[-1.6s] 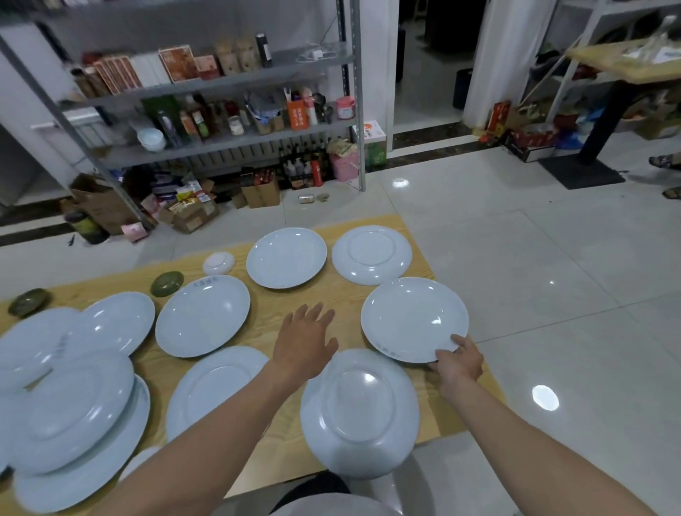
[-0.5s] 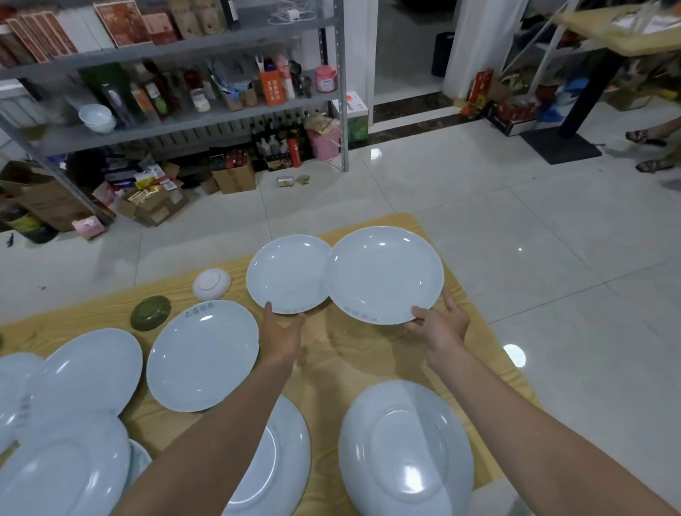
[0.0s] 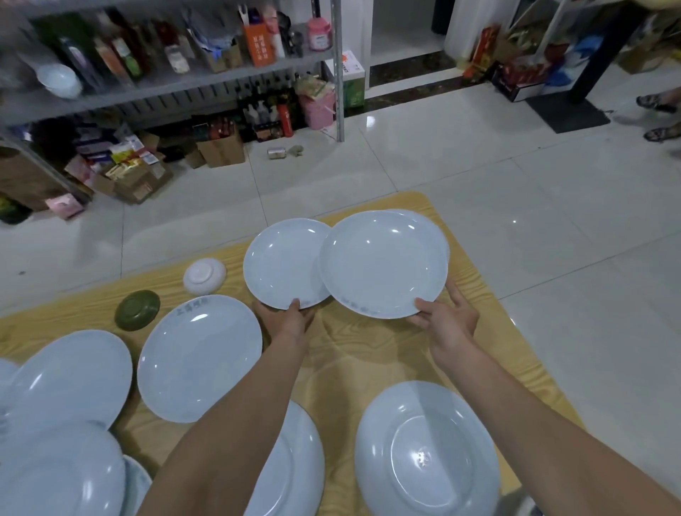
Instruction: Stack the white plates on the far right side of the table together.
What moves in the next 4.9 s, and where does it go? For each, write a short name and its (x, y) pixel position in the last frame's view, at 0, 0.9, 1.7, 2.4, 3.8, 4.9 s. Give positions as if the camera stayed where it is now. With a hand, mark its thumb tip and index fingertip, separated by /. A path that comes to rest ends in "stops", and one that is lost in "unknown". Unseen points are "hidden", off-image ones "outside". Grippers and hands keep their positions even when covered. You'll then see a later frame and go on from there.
white plate with grey lettering: (383, 264) (361, 291) outside outside outside outside
white plate with grey lettering: (289, 264) (265, 328) outside outside outside outside
left hand: (302, 301)/(265, 290) (285, 387)/(226, 355) outside outside outside outside
right hand: (412, 302)/(442, 279) (421, 357)/(449, 300) outside outside outside outside

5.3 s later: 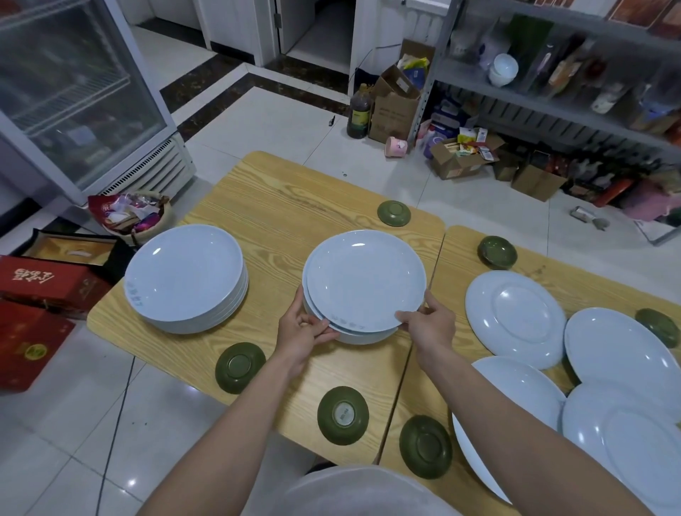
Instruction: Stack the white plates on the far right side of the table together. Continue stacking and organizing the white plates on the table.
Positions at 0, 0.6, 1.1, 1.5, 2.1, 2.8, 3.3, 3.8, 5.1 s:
white plate with grey lettering: (366, 281) (360, 280) (359, 282) (356, 270) stops
left hand: (329, 323)/(304, 286) (326, 328)/(304, 287) (326, 327)/(303, 286) (346, 313)/(347, 291) (632, 477)/(630, 412) outside outside outside outside
right hand: (394, 316)/(422, 288) (391, 317)/(417, 291) (387, 323)/(409, 297) (414, 329)/(418, 309) outside outside outside outside outside

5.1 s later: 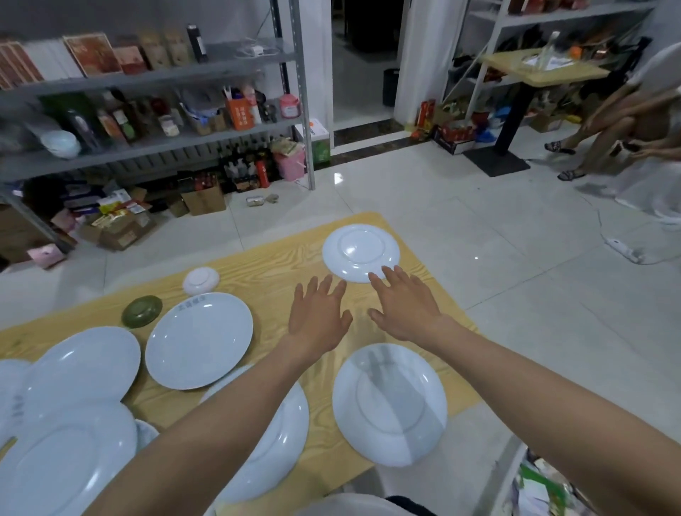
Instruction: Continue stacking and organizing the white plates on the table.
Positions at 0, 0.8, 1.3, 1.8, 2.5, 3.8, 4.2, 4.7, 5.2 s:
white plate with grey lettering: (389, 403) (390, 400) (386, 398) (382, 361) (388, 296) (343, 307) (313, 293) (276, 292) (267, 295)
left hand: (348, 307)/(341, 276) (380, 391)/(341, 357) (374, 400)/(346, 405) (370, 365)/(339, 372) (340, 289)/(344, 299) (300, 353)/(273, 325) (253, 354)/(229, 331) (211, 361)/(181, 354) (199, 376)/(155, 367)
right hand: (368, 305)/(373, 267) (413, 377)/(422, 340) (415, 390)/(437, 377) (408, 349)/(428, 344) (445, 282)/(441, 284) (385, 332)/(391, 296) (348, 316)/(355, 286) (301, 314)/(317, 287) (285, 316)/(304, 290)

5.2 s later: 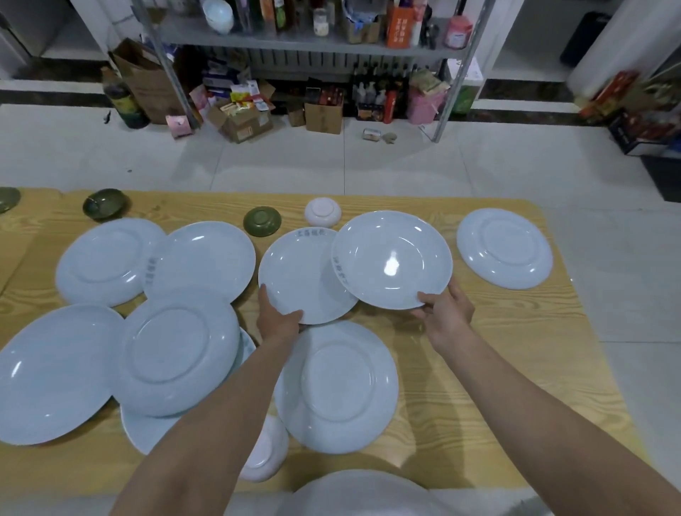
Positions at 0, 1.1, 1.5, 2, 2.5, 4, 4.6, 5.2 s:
white plate with grey lettering: (392, 260) (404, 268) (365, 344) (253, 442) outside outside outside outside
white plate with grey lettering: (306, 276) (302, 295) (269, 403) (164, 503) outside outside outside outside
left hand: (302, 312)/(265, 285) (303, 355)/(247, 311) (273, 477)/(188, 435) outside outside outside outside outside
right hand: (414, 296)/(438, 273) (449, 332)/(493, 282) (441, 425)/(486, 338) outside/(394, 400) outside/(185, 508) outside outside outside

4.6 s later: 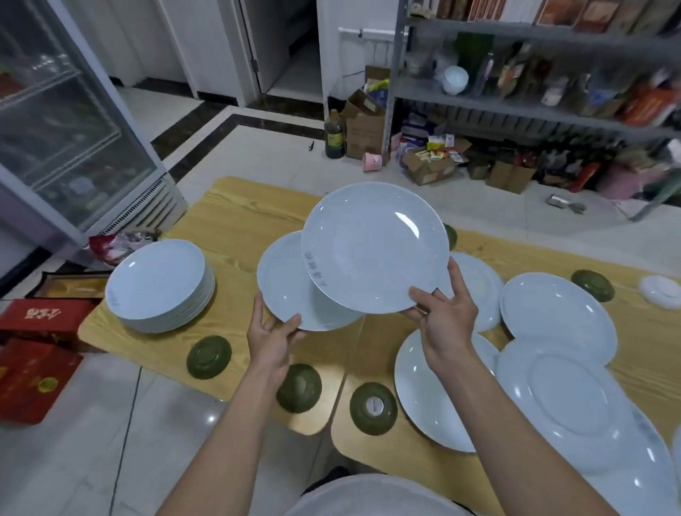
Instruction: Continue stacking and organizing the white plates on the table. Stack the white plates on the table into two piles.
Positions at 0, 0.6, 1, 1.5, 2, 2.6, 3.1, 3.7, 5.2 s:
white plate with grey lettering: (375, 248) (352, 240) (333, 256) (315, 265) (307, 266) (305, 267) (301, 269) (301, 269) hidden
white plate with grey lettering: (304, 283) (296, 275) (290, 274) (294, 271) hidden hidden hidden hidden hidden
left hand: (303, 318)/(262, 291) (294, 301)/(259, 283) (287, 304)/(258, 284) (285, 308)/(259, 284) (285, 308)/(259, 284) (276, 302)/(265, 280) (346, 299)/(344, 272) outside outside
right hand: (408, 288)/(447, 258) (377, 272)/(414, 247) (356, 282)/(390, 259) (335, 288)/(365, 263) (337, 290)/(339, 276) (342, 287)/(356, 283) (365, 309)/(375, 273) outside outside

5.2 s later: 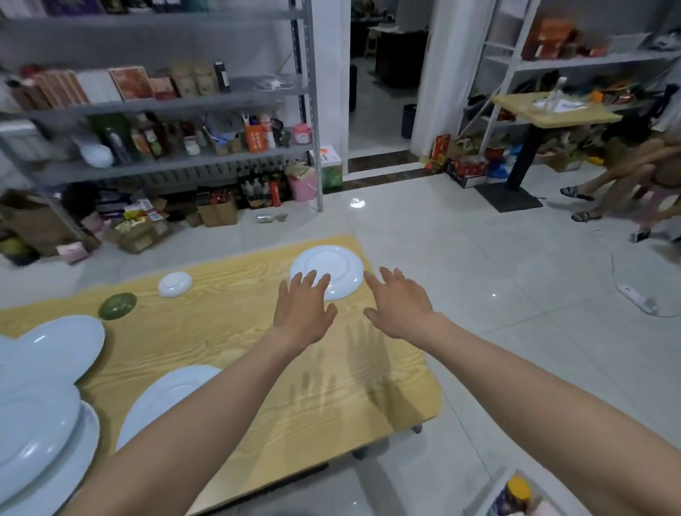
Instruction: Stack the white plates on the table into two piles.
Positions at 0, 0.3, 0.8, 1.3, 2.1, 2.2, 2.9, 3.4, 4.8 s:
white plate with grey lettering: (327, 271) (327, 271) (327, 271) (327, 272) (325, 279) (325, 280) (325, 269) (327, 290) (266, 334)
left hand: (333, 302)/(325, 271) (338, 283)/(327, 255) (329, 266)/(319, 249) (311, 269)/(295, 277) (318, 273)/(294, 286) (318, 274)/(294, 287) (309, 262)/(302, 274) (289, 292)/(293, 284) (187, 382)/(163, 363)
right hand: (366, 305)/(367, 266) (360, 281)/(357, 248) (355, 266)/(356, 245) (349, 265)/(363, 266) (337, 271)/(355, 273) (337, 271)/(355, 274) (336, 268)/(352, 258) (355, 274)/(349, 266) (306, 351)/(306, 308)

